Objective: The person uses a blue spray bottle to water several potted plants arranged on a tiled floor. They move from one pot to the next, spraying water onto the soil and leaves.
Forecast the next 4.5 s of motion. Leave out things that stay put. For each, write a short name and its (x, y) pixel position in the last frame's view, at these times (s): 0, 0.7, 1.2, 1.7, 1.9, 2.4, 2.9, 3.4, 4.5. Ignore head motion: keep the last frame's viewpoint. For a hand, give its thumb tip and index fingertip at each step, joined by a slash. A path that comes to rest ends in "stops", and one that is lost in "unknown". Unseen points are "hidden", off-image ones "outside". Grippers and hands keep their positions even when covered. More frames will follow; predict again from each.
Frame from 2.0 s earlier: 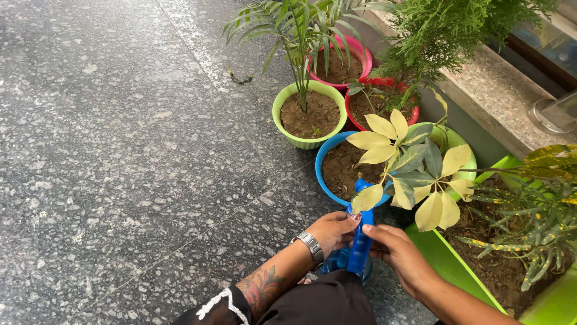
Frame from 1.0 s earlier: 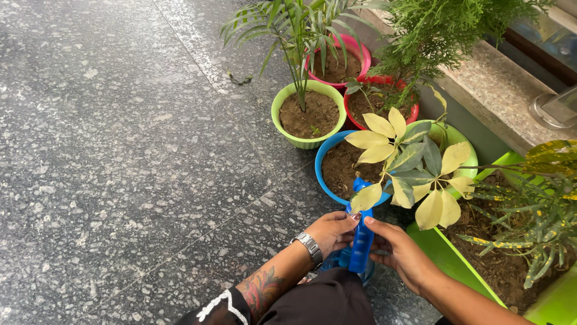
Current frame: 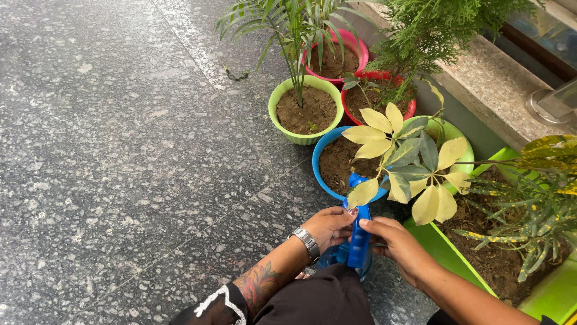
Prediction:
blue spray bottle: (355, 234) (355, 234) (355, 235) (324, 239) (310, 229) (286, 182) (286, 178) (295, 178) (288, 169)
left hand: (353, 210)/(356, 214) (353, 213)/(356, 216) (352, 210)/(355, 217) (335, 230)/(324, 240) (316, 220)/(313, 229) (299, 168)/(294, 182) (298, 154)/(296, 170) (290, 143)/(295, 161) (310, 152)/(298, 158)
right hand: (365, 221)/(357, 232) (364, 221)/(355, 231) (366, 222)/(357, 234) (330, 276)/(331, 263) (326, 259)/(327, 251) (304, 194)/(302, 211) (303, 166)/(302, 161) (308, 154)/(297, 169) (307, 156)/(291, 160)

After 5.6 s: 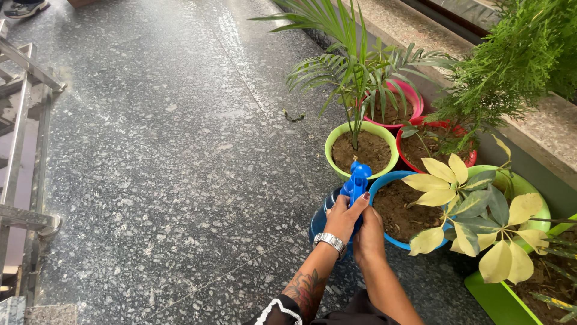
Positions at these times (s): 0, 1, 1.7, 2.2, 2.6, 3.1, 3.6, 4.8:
left hand: (367, 196)/(356, 206) (370, 204)/(356, 211) (369, 205)/(357, 210) (370, 208)/(357, 213) (370, 207)/(359, 212) stops

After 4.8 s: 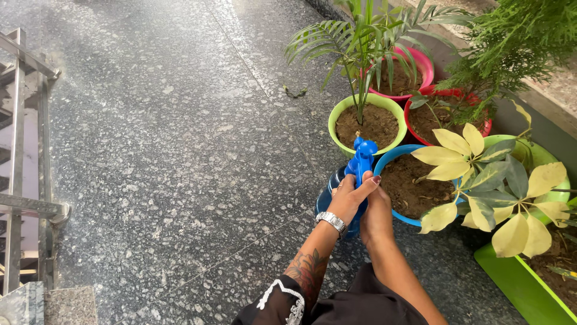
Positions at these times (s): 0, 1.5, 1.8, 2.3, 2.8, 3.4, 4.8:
left hand: (376, 180)/(361, 193) (375, 184)/(361, 191) (374, 183)/(362, 190) (375, 181)/(367, 187) (375, 181)/(368, 187) (377, 182)/(366, 191) (360, 178)/(365, 183)

